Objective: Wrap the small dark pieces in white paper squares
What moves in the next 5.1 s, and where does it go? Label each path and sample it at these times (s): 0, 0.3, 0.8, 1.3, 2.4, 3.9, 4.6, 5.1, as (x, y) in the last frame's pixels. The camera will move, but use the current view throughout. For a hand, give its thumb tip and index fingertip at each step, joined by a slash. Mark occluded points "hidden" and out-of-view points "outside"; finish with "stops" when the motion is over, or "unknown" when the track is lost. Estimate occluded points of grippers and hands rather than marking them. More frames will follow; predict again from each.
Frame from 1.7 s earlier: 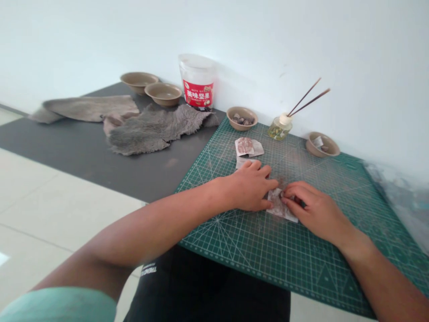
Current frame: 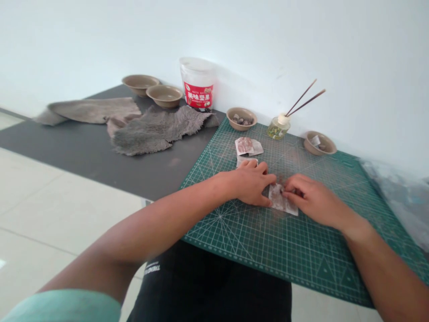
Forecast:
small dark round piece: (283, 191) (279, 200) (275, 202) (284, 191) (274, 194) (277, 189) (285, 204) (283, 187)
brown-stained paper square: (283, 200) (278, 200) (273, 199) (282, 201) (275, 202) (280, 201) stops
right hand: (284, 198)/(285, 201) (283, 208)/(287, 213) (282, 203)/(284, 207) (284, 199)/(287, 203) (284, 198)/(284, 201) (284, 198)/(286, 202) (284, 205)/(287, 207) (286, 194)/(288, 196)

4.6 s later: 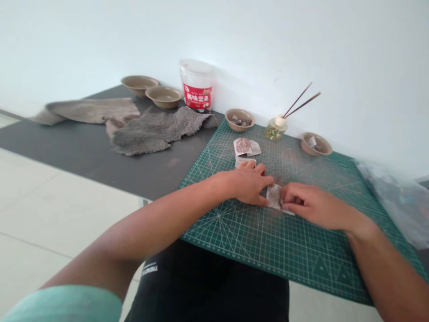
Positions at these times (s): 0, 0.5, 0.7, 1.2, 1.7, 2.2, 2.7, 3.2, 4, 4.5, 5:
small dark round piece: (282, 201) (279, 185) (291, 186) (303, 181) (302, 183) (312, 189) (311, 186) (310, 183) (302, 185) (293, 166) (289, 165)
brown-stained paper square: (278, 199) (279, 197) (282, 197) (298, 201) (298, 201) (298, 201) (298, 201) (298, 201) (298, 201) (286, 196) (292, 196)
left hand: (269, 204)/(271, 186) (268, 204)/(270, 185) (277, 200)/(280, 182) (308, 191)/(305, 178) (307, 194)/(310, 182) (315, 203)/(309, 189) (323, 186)/(302, 190) (309, 192)/(315, 180) (305, 191)/(307, 184) (294, 173)/(293, 164) (291, 170)/(288, 164)
right hand: (281, 203)/(284, 205) (282, 192)/(284, 194) (292, 189)/(295, 190) (311, 188)/(314, 186) (311, 185)/(307, 179) (313, 191)/(312, 187) (309, 192)/(306, 190) (315, 185)/(308, 178) (307, 184)/(304, 185) (287, 202)/(283, 179) (290, 206)/(285, 180)

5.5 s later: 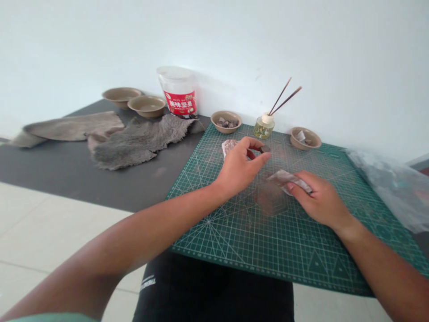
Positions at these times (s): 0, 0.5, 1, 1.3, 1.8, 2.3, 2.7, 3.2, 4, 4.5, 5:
small dark round piece: (265, 149) (266, 152) (267, 151) (280, 166) (302, 206) (303, 205) (303, 209) (300, 211) (283, 164) (284, 178) (290, 185)
brown-stained paper square: (288, 181) (296, 178) (292, 174) (286, 165) (279, 154) stops
creased white paper square: (245, 148) (245, 148) (245, 148) (245, 148) (242, 149) (240, 145) (273, 139) (271, 163) (268, 215) (274, 210) (274, 210)
left hand: (267, 155)/(262, 149) (268, 156)/(263, 151) (267, 155)/(262, 150) (279, 173)/(277, 165) (300, 211)/(303, 206) (301, 210)/(303, 206) (301, 215)/(303, 208) (300, 215)/(301, 210) (284, 173)/(281, 163) (284, 186)/(284, 175) (292, 196)/(289, 183)
right hand: (288, 185)/(285, 186) (293, 179)/(292, 182) (291, 175)/(287, 176) (283, 164)/(284, 166) (246, 156)/(247, 147) (241, 145)/(242, 135) (278, 133)/(274, 130) unknown

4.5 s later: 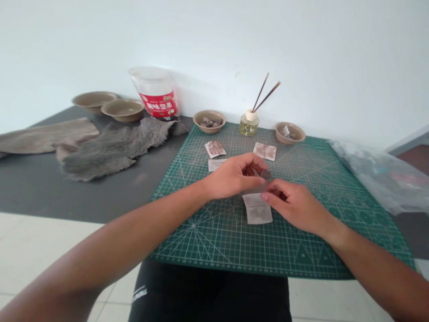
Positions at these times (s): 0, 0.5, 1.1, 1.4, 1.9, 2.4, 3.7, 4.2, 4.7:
small dark round piece: (265, 175) (271, 182) (264, 195) (261, 200) (256, 208) (252, 203) (252, 198) (254, 218) (256, 207)
creased white paper square: (257, 208) (257, 208) (251, 213) stops
left hand: (266, 183)/(266, 172) (272, 193)/(270, 180) (246, 211)/(248, 200) (245, 209)/(244, 203) stops
right hand: (263, 197)/(265, 199) (273, 191)/(272, 178) (259, 215)/(247, 209) (255, 217)/(248, 217) (257, 214)/(262, 216) (256, 215)/(261, 217) (256, 210)/(259, 211) (257, 219)/(260, 219) (258, 217)/(261, 218)

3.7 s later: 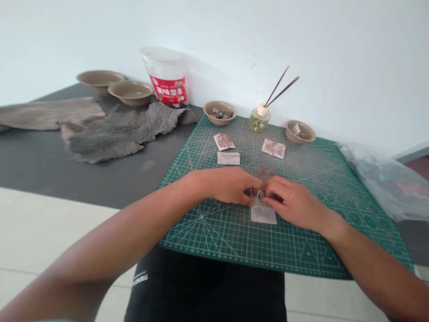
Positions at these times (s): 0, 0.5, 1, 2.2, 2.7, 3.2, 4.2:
small dark round piece: (261, 194) (263, 214) (265, 203) (263, 200) (266, 200) (257, 204) (260, 213)
right hand: (265, 206)/(268, 207) (266, 215)/(269, 216) (268, 213)/(270, 214) (267, 210)/(266, 212) (267, 206)/(268, 209) (264, 210)/(265, 214) (266, 214)/(268, 218)

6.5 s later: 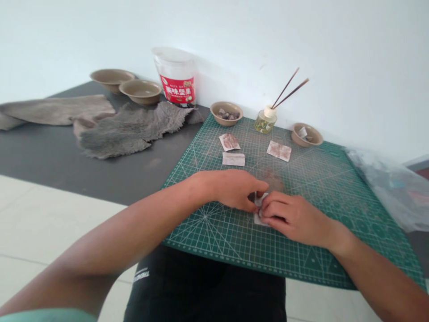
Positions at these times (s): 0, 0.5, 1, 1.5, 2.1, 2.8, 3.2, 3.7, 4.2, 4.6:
small dark round piece: (261, 214) (274, 201) (269, 221) (268, 197) (263, 213) (261, 215) (261, 206) (292, 192) (294, 195) hidden
creased white paper square: (261, 211) (268, 211) (264, 210) (266, 211) (262, 212) (260, 212) (263, 214) (269, 212) (272, 216) (272, 216)
left hand: (256, 212)/(257, 201) (256, 212)/(257, 201) (256, 212)/(257, 201) (256, 212)/(257, 202) (256, 213)/(257, 202) (256, 213)/(258, 202) (256, 212)/(256, 202) (273, 203)/(273, 199) (301, 207)/(274, 200) (305, 208)/(271, 198)
right hand: (271, 219)/(271, 221) (274, 210)/(274, 213) (274, 222)/(274, 225) (273, 207)/(272, 210) (272, 217)/(271, 219) (270, 216)/(269, 217) (270, 215)/(269, 216) (298, 193)/(291, 185) (305, 201)/(299, 191) (297, 206)/(298, 193)

